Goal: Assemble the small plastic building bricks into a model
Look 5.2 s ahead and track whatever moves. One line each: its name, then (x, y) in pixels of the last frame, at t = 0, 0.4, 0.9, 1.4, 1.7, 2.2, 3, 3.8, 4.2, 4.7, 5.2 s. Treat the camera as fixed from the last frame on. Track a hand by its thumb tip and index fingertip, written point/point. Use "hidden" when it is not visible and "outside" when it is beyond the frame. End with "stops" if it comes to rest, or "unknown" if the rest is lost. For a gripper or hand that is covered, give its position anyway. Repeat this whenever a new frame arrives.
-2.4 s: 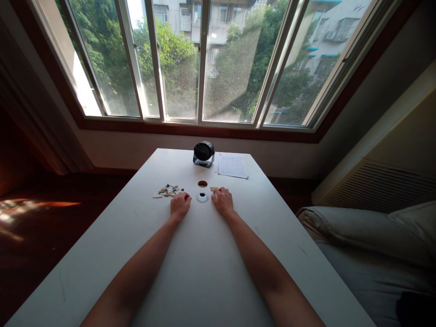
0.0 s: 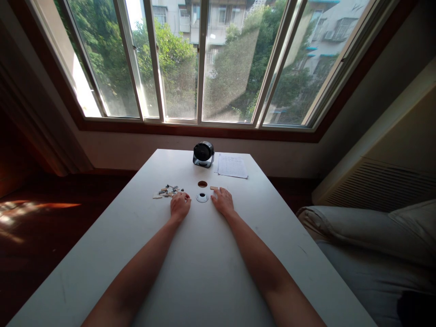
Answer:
thin tan brick strip: hidden hidden hidden hidden hidden hidden hidden (190, 198) (194, 200) stops
right hand: (213, 196)/(215, 190) (213, 196)/(215, 190) (213, 196)/(215, 190) (213, 196)/(214, 191) (213, 196)/(214, 191) (213, 196)/(214, 191) (213, 197)/(214, 190) (212, 196)/(210, 193) (207, 200)/(204, 199) stops

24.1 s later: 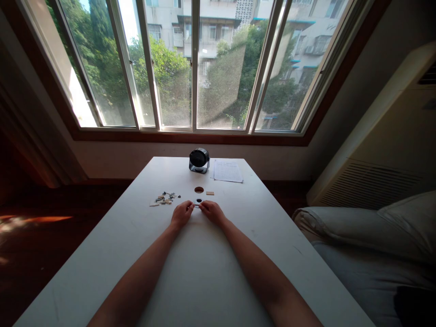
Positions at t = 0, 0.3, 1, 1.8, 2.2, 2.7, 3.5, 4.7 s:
thin tan brick strip: (196, 205) (197, 206) (197, 206) (197, 206) (197, 207) (197, 207) (197, 207) (209, 201)
right hand: (201, 207)/(202, 211) (201, 207)/(200, 207) (201, 207)/(200, 208) (201, 208)/(201, 210) (201, 210)/(201, 208) (201, 210)/(201, 207) (202, 208)/(199, 208) (214, 201)/(213, 200)

